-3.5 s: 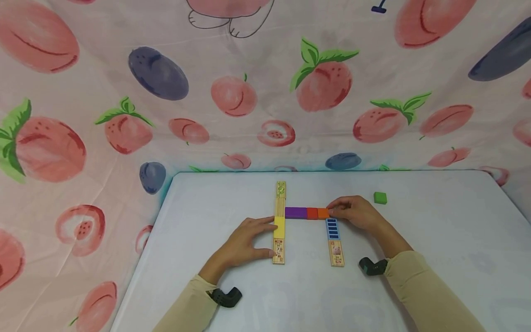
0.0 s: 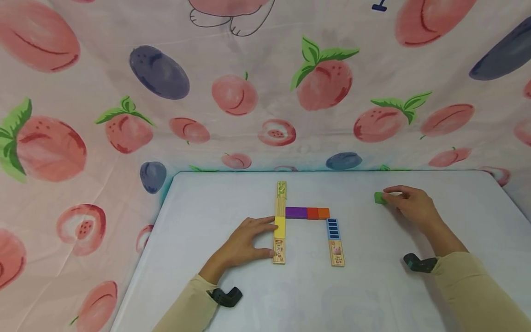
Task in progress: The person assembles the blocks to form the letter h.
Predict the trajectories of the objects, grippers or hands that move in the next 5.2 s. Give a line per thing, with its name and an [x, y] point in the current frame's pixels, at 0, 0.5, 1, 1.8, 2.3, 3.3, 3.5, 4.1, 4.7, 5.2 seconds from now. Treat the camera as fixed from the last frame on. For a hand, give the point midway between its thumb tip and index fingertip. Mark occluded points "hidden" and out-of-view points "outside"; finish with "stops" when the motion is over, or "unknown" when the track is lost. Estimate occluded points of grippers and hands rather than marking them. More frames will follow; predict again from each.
small green block: [381, 197] [381, 197] [381, 198] [382, 199] [383, 201] [363, 209] [355, 211] [343, 212] [338, 212] [337, 212]
right hand: [383, 192] [383, 193] [383, 195] [383, 197] [384, 199] [363, 206] [357, 208] [344, 209] [340, 209] [338, 209]

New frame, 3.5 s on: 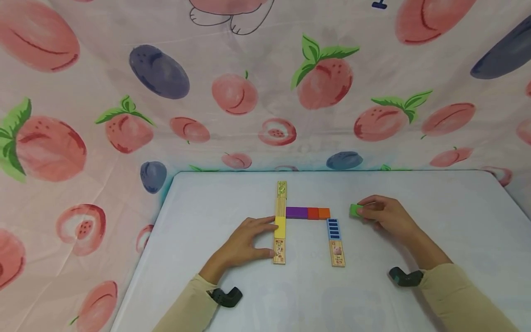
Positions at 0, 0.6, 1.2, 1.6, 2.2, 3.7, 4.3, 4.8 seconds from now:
small green block: [356, 211] [343, 212] [339, 212] stops
right hand: [357, 207] [345, 209] [341, 209] stops

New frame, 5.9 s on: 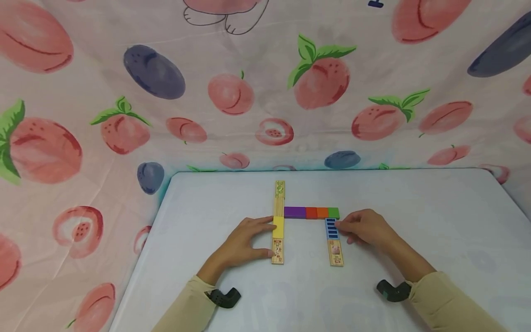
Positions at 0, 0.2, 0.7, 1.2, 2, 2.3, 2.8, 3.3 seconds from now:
right hand: [339, 228] [338, 229] [339, 230] [341, 232] [342, 248] [343, 249] [344, 247] [343, 245]

